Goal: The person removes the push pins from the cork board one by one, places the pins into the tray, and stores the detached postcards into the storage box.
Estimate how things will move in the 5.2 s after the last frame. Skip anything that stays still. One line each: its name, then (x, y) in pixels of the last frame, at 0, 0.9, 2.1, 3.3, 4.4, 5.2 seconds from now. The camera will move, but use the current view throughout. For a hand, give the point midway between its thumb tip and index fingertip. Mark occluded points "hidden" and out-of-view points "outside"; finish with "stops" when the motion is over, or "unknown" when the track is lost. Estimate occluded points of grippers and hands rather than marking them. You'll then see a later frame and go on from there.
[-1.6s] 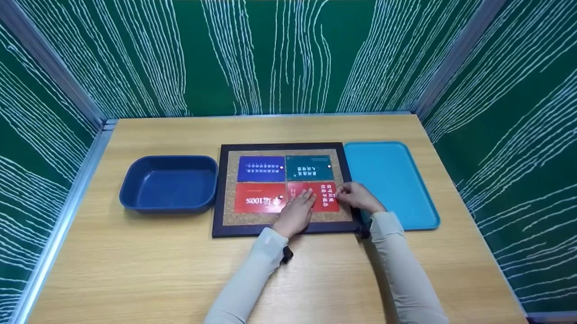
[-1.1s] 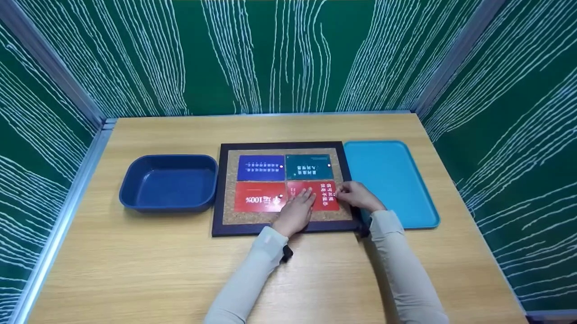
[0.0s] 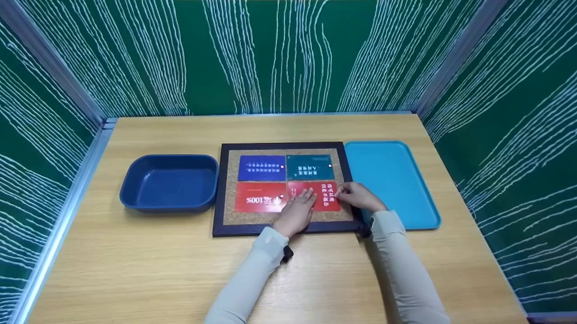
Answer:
small round-headed push pin: (335, 195) (336, 195) (334, 194) (339, 189) (352, 184) (366, 182)
right hand: (349, 194) (348, 194) (346, 194) (352, 188) (366, 184) (379, 180)

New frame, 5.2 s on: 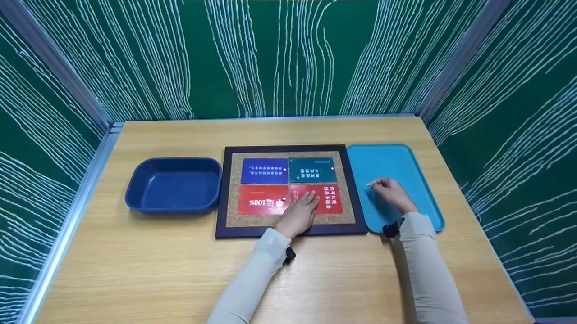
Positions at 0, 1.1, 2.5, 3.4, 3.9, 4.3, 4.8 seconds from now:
small round-headed push pin: (369, 184) (380, 185) (386, 190) stops
right hand: (382, 183) (394, 184) (400, 190) (400, 192) (402, 191) (403, 190) (402, 183)

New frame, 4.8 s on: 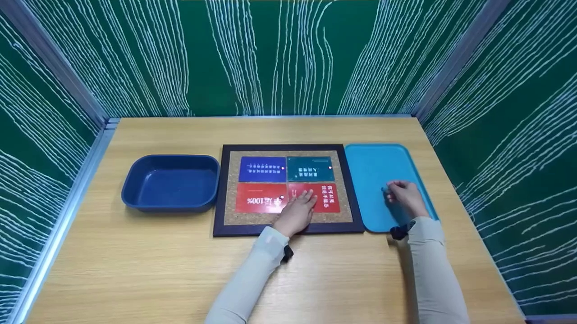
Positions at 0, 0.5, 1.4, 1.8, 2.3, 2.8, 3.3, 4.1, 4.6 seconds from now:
right hand: (399, 182) (390, 175) (371, 174) (363, 177) (356, 180) stops

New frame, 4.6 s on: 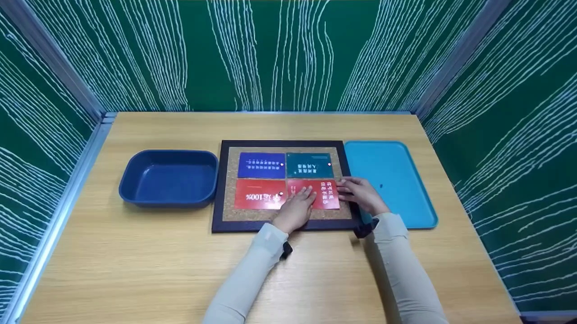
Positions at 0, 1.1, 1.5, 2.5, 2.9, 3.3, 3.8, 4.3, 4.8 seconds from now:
left hand: (325, 198) (326, 199) (326, 198) (319, 183) (298, 164) (263, 152) (216, 145) (181, 147) (151, 155)
right hand: (353, 178) (345, 186) stops

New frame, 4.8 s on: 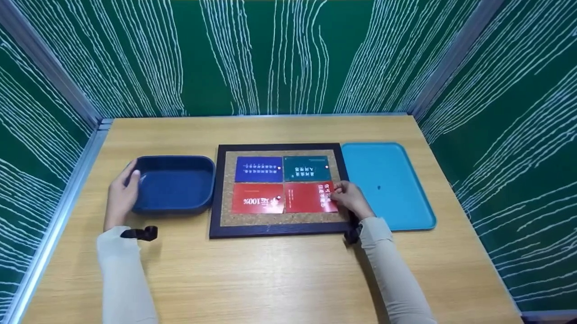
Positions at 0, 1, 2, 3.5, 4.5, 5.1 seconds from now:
red postcard with two lines of white Chinese text: (310, 197) (310, 197) (311, 197) (307, 185) (273, 175) (247, 172)
left hand: (146, 162) (127, 179) stops
right hand: (344, 192) (344, 191) (344, 190) (340, 178) (309, 166) (284, 164)

